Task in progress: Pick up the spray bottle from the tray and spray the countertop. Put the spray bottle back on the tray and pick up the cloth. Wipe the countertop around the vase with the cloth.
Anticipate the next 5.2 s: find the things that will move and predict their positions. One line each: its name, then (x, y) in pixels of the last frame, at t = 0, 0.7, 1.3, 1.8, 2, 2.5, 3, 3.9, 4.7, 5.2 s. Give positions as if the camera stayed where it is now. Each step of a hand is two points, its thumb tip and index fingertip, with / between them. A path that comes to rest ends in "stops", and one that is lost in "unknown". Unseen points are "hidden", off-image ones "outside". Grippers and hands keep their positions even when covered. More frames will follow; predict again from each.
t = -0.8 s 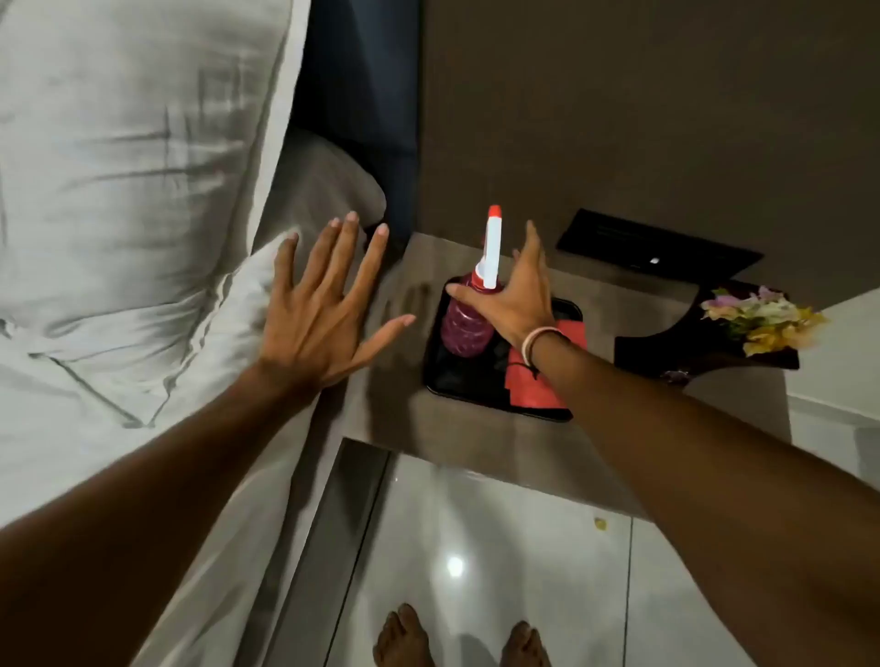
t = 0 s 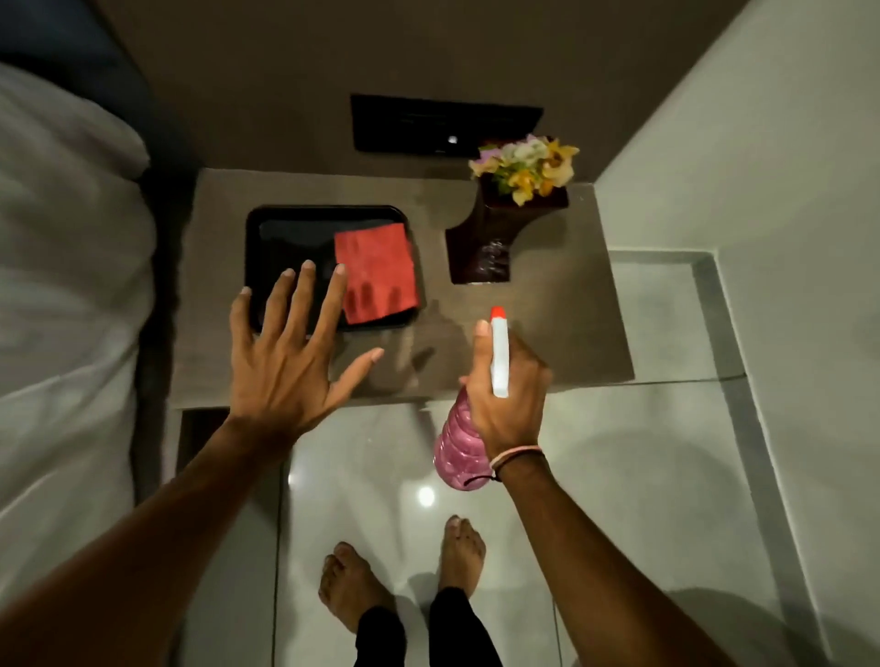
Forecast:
pink spray bottle: (474, 419) (473, 426) (249, 233) (271, 226) stops
red cloth: (375, 272) (375, 272) (375, 272) (375, 272) (375, 272) (375, 264) (415, 282) (519, 381) (508, 349) (563, 214)
left hand: (370, 352)/(329, 277) (363, 355)/(317, 279) (192, 304)/(129, 235) (230, 302)/(175, 244) (275, 330)/(228, 283) (373, 296)/(349, 266) (350, 288)/(353, 258) (550, 214)/(518, 86) (537, 191)/(518, 109) (531, 171)/(522, 101)
right hand: (488, 322)/(477, 346) (466, 325)/(466, 356) (205, 120)/(242, 157) (237, 191)/(290, 147) (340, 269)/(369, 237) (386, 268)/(411, 261) (427, 292)/(425, 277) (515, 424)/(518, 388) (529, 328)/(509, 327) (526, 241)/(576, 217)

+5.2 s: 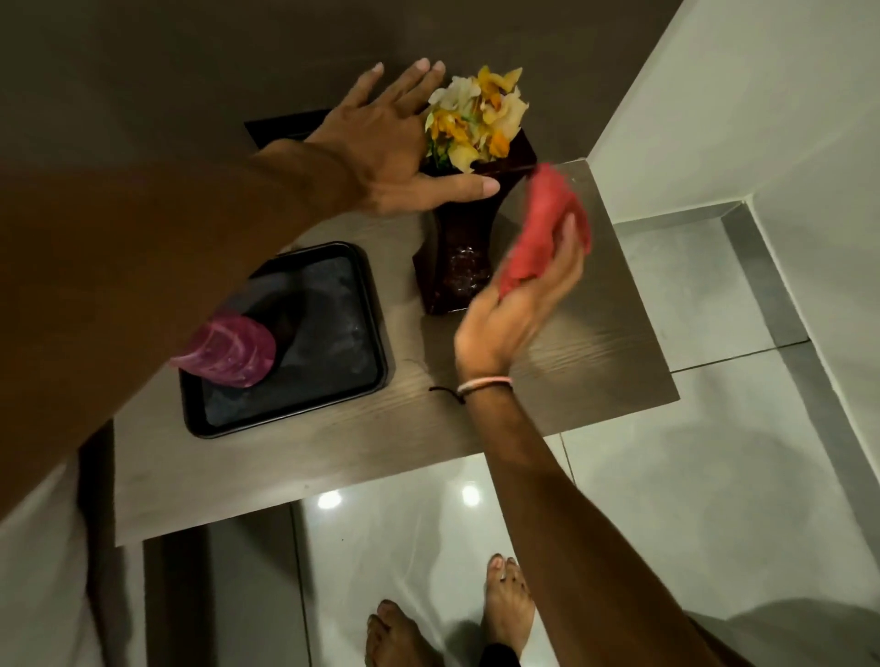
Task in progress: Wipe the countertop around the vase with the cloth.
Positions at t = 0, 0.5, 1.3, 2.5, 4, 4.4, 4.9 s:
red cloth: (546, 227) (468, 325) (559, 356) (536, 372) (457, 394) (475, 402) (501, 396)
left hand: (487, 186)/(463, 85) (491, 199)/(471, 119) (513, 241)/(462, 170) (503, 208)/(471, 141) (502, 231)/(467, 162) (502, 253)/(472, 131) (489, 242)/(425, 93)
right hand: (503, 270)/(565, 226) (436, 344)/(446, 302) (540, 381)/(587, 345) (546, 378)/(591, 347) (415, 404)/(432, 354) (495, 384)/(506, 366) (525, 360)/(522, 350)

